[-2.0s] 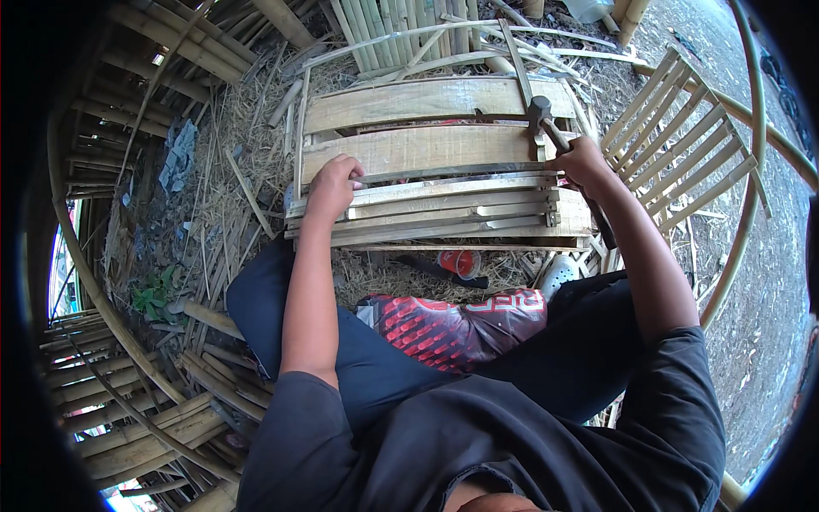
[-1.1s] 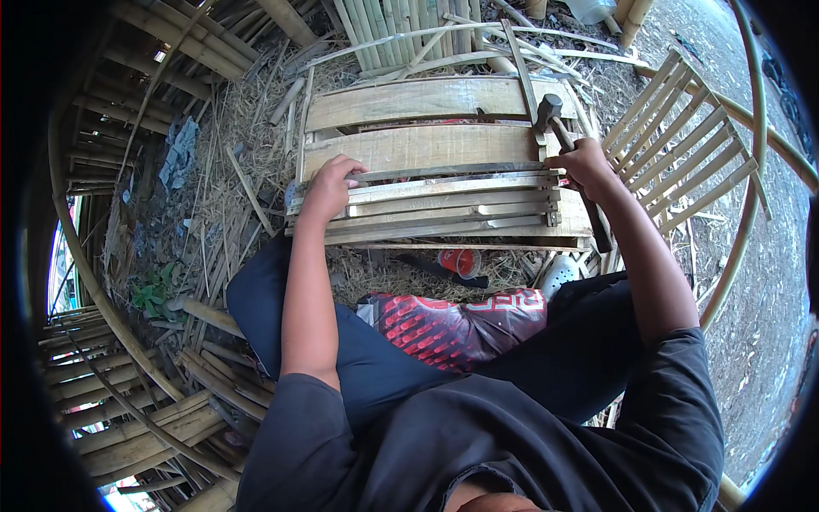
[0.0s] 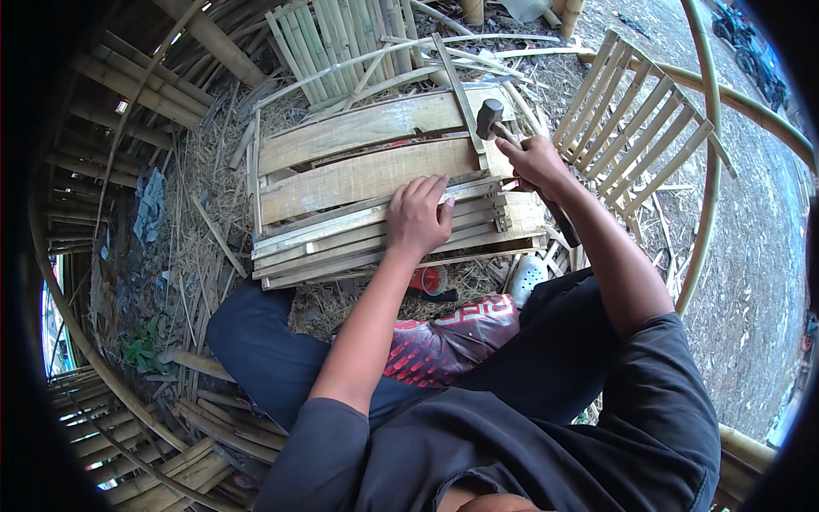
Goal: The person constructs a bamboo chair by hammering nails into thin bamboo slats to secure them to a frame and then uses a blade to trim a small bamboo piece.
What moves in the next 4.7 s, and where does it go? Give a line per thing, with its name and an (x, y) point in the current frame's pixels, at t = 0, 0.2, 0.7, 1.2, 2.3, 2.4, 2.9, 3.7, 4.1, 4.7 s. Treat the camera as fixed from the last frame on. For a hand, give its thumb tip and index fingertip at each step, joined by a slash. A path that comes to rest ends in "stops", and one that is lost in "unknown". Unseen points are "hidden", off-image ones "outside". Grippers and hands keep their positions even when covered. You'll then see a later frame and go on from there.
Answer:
hammer with wooden handle: (514, 145) (526, 158) (536, 167) (515, 178) (520, 154) (519, 154) (522, 162) (515, 143) stops
thin bamboo slat: (377, 202) (374, 206) (375, 204) (372, 205) (369, 204) (370, 203) (375, 202) (373, 178) (365, 173) (373, 164)
left hand: (451, 202)/(445, 176) (461, 208)/(440, 178) (455, 199)/(442, 179) (456, 203)/(445, 180) (454, 200)/(446, 178) (453, 198)/(444, 175) (454, 199)/(445, 177) (443, 160)/(438, 152) (457, 142)/(442, 139) (441, 147)/(448, 144)
right hand: (494, 145)/(516, 171) (514, 158)/(530, 186) (524, 166)/(532, 194) (510, 176)/(527, 190) (519, 166)/(535, 167) (518, 168)/(533, 167) (517, 160)/(527, 159) (472, 155)/(483, 160) (468, 147)/(480, 154) (466, 143)/(476, 154)

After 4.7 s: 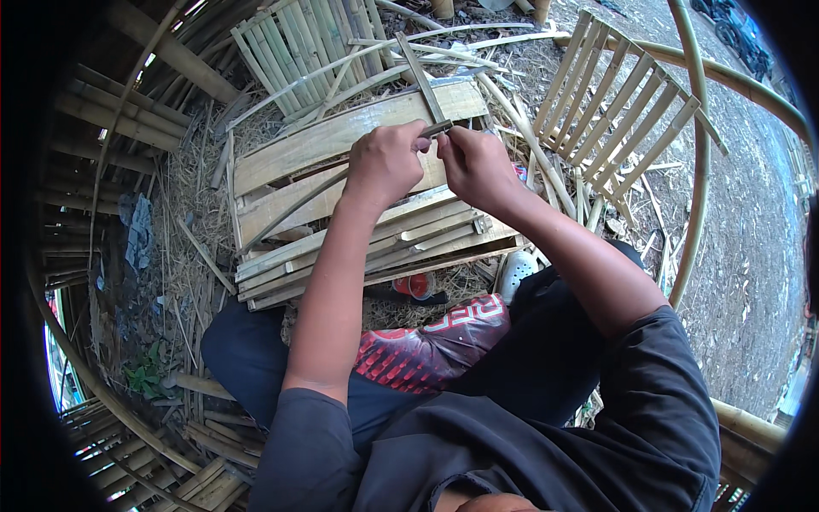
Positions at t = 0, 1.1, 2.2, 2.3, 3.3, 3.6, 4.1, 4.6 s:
thin bamboo slat: (342, 177) (344, 178) (335, 184) (334, 183) (402, 243) (300, 295) (289, 322) (290, 287)
left hand: (411, 151)/(418, 147) (433, 136)/(425, 132) (418, 148)/(416, 152) (423, 146)/(420, 148) (428, 259)/(412, 235) (418, 363)/(391, 348) (406, 395)/(372, 377) (369, 314)/(348, 292)
right hand: (436, 144)/(449, 155) (446, 140)/(458, 134) (444, 161)/(446, 156) (444, 159)/(445, 154) (448, 258)/(448, 247) (428, 350)/(426, 332) (417, 393)/(404, 376) (391, 338)/(395, 311)

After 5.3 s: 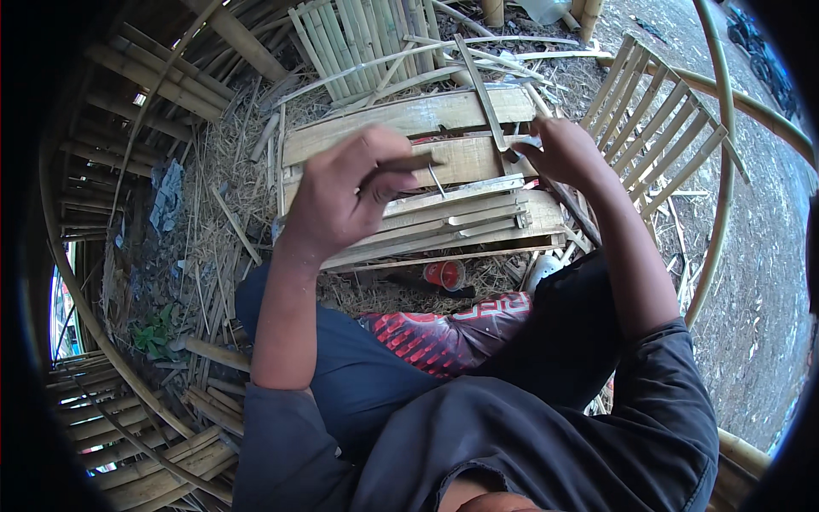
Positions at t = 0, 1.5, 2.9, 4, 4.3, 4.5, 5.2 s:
hammer with wooden handle: (553, 186) (494, 189) (506, 188) (479, 190) (531, 179) (466, 197) (487, 189)
thin bamboo slat: (352, 179) (346, 212) (334, 202) (330, 199) (326, 200) (345, 201) (330, 212)
small metal nail: (436, 180) hidden hidden hidden (415, 194) (414, 196) (412, 204)
left hand: (423, 180)/(406, 155) (414, 212)/(421, 213) (393, 210)/(401, 212) (386, 207)/(398, 206) (384, 207)/(395, 205) (401, 226)/(414, 221) (384, 225)/(391, 224)
right hand: (507, 153)/(537, 147) (499, 204)/(528, 218) (496, 205)/(518, 224) (489, 205)/(515, 224) (523, 192)/(523, 222) (475, 209)/(506, 227) (488, 200)/(506, 220)

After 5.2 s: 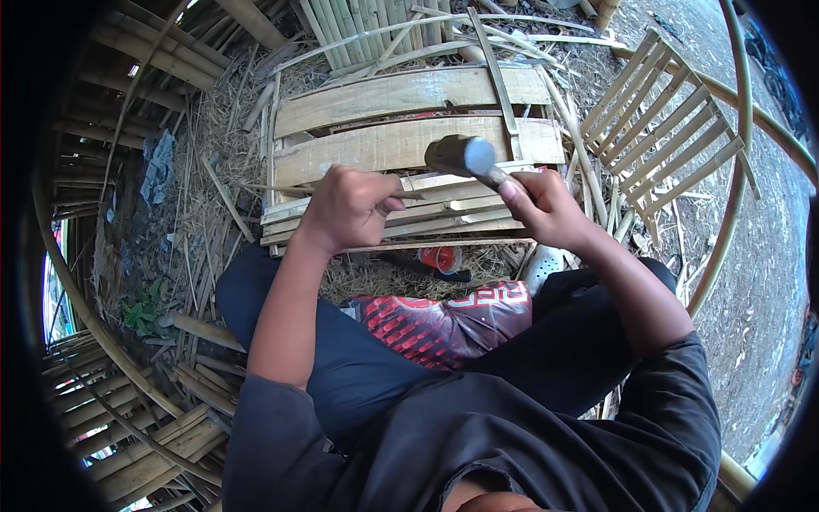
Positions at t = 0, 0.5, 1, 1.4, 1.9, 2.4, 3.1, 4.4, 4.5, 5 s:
hammer with wooden handle: (495, 175) (493, 162) (548, 135) (543, 141) stops
thin bamboo slat: (320, 192) (321, 186) (327, 200) (321, 199) (345, 200) (353, 197) (350, 201) (349, 202) (346, 203) (371, 181)
small metal nail: (411, 186) (416, 183) (399, 148) (416, 152) (437, 158) (456, 172) (478, 191) (484, 191) (483, 191) hidden
left hand: (379, 208)/(386, 207) (381, 207)/(398, 198) (379, 173)/(391, 136) (378, 187)/(424, 127) (398, 184)/(420, 152) (408, 195)/(457, 168) (429, 203)/(462, 185) (426, 206)/(474, 179) (426, 205)/(476, 178) (424, 179)/(466, 154)
right hand: (496, 189)/(512, 210) (496, 174)/(524, 192) (545, 145)/(559, 154) (539, 162)/(557, 165) (527, 157)/(546, 154) (493, 177)/(493, 168) (474, 195)/(484, 210) (489, 207)/(494, 201) (490, 204)/(494, 200) (504, 173)/(506, 171)

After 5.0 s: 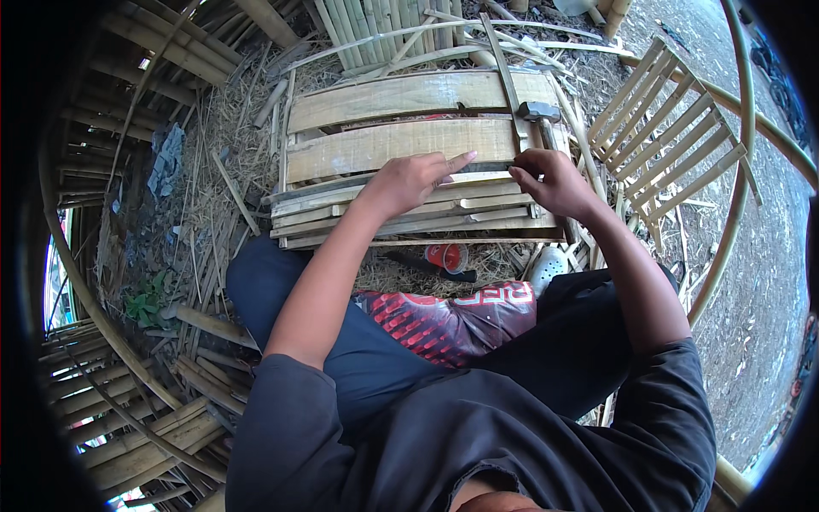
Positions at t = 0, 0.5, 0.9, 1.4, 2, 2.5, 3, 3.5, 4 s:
thin bamboo slat: (384, 177) (384, 165) (395, 171) (406, 172) stops
left hand: (436, 177)/(477, 154) (442, 164)/(485, 142) (457, 170)/(491, 146) (467, 168)/(485, 154) (468, 164)/(478, 157) (465, 163)/(474, 155) (464, 163)/(475, 156) (505, 189)/(504, 158) (517, 207)/(501, 155)
right hand: (514, 172)/(515, 172) (517, 162)/(520, 162) (526, 160)/(529, 159) (546, 162)/(538, 153) (540, 152)/(542, 152) (535, 154)/(536, 151) (540, 159)/(542, 156) (537, 163)/(540, 159) (550, 183)/(569, 182)

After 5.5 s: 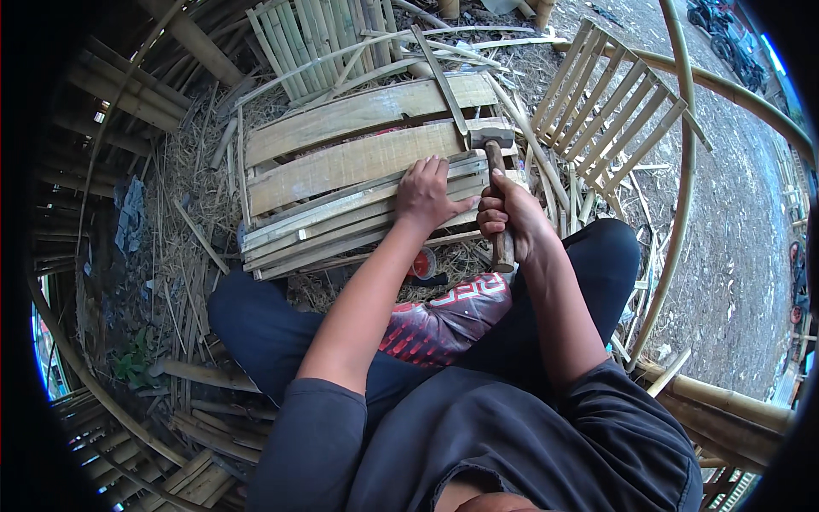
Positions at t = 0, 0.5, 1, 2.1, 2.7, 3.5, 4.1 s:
hammer with wooden handle: (496, 175) (493, 148) (500, 128) (509, 142) (520, 135) (515, 152) (505, 149)
left hand: (472, 200)/(442, 161) (477, 199)/(445, 165) (451, 173)/(446, 160) (447, 174)/(445, 160) (447, 175)/(446, 159) (478, 203)/(447, 156) (475, 202)/(444, 157)
right hand: (495, 170)/(497, 192) (497, 159)/(499, 197) (514, 147)/(540, 161) (526, 155)/(550, 154) (533, 150)/(556, 152) (520, 171)/(521, 188) (512, 171)/(517, 181)

